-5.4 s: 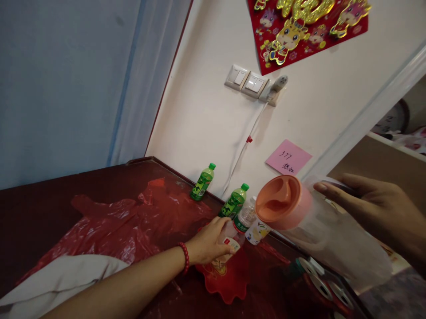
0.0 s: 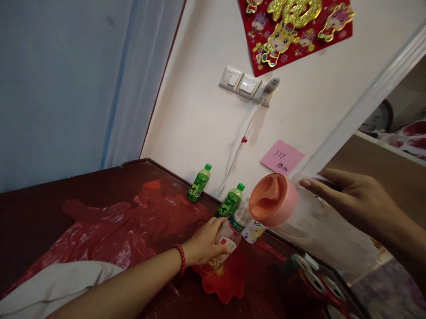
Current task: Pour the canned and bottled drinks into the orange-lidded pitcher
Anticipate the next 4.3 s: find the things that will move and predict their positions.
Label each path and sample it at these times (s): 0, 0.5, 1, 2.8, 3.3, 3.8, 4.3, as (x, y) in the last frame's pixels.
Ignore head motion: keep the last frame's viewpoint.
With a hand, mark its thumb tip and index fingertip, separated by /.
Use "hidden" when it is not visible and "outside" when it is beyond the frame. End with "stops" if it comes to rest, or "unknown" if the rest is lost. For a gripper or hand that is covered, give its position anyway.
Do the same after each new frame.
clear pitcher with orange lid: hidden hidden (300, 229) (307, 291) stops
white bottle cap: hidden hidden hidden outside outside (250, 211) (246, 211)
left hand: (228, 251)/(229, 221) (228, 250)/(229, 221) (227, 248)/(229, 220) (234, 242)/(232, 218) (230, 243)/(230, 219) (228, 246)/(231, 220) (228, 247)/(231, 221)

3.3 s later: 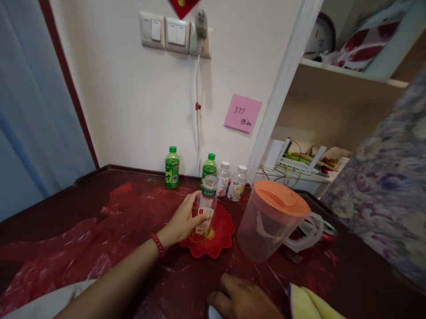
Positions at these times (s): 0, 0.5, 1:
white bottle cap: (214, 313) (211, 179) (210, 181)
right hand: (221, 306)/(213, 296) (212, 182)/(205, 173) (204, 182)/(210, 181)

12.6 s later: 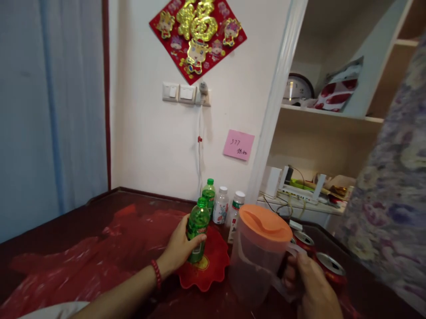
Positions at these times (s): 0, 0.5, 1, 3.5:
clear pitcher with orange lid: (260, 255) (257, 243) (254, 230) hidden
left hand: (204, 234)/(199, 217) (199, 239)/(197, 219) (198, 241)/(196, 220) (204, 243)/(198, 220)

